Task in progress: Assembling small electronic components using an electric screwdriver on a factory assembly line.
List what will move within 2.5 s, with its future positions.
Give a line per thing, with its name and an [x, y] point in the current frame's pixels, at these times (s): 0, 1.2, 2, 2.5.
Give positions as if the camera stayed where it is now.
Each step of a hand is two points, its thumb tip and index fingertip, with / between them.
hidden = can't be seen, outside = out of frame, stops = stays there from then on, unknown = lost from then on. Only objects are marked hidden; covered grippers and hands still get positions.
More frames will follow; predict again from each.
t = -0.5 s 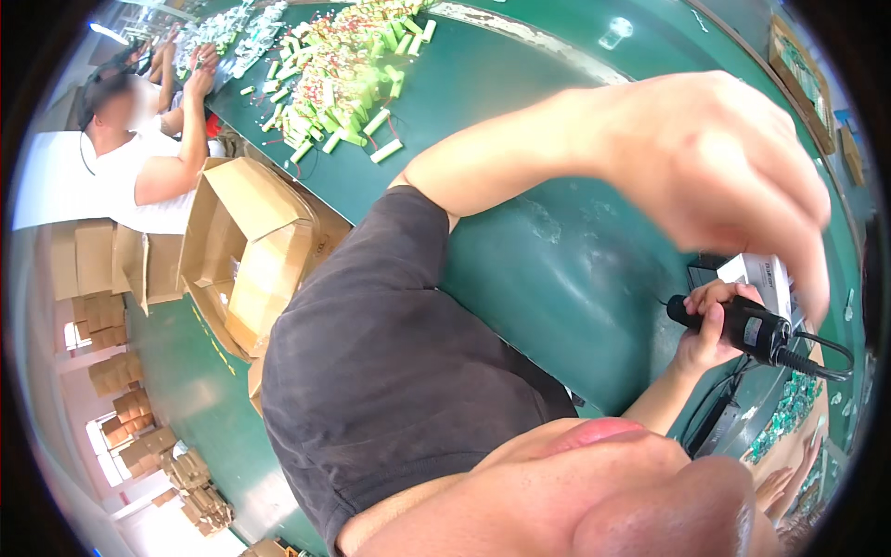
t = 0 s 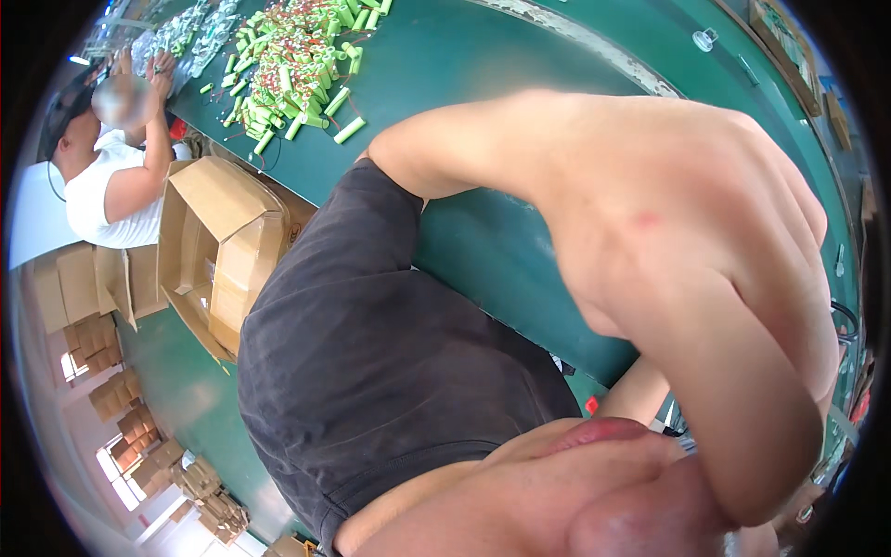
black electric screwdriver: hidden [730, 230] [761, 303] [730, 288]
left hand: [708, 331]/[720, 366] [674, 31]/[678, 21] [621, 253]/[640, 235] [618, 265]/[634, 247]
right hand: [741, 253]/[762, 246] [670, 229]/[716, 207] [772, 270]/[815, 253] [719, 255]/[786, 252]

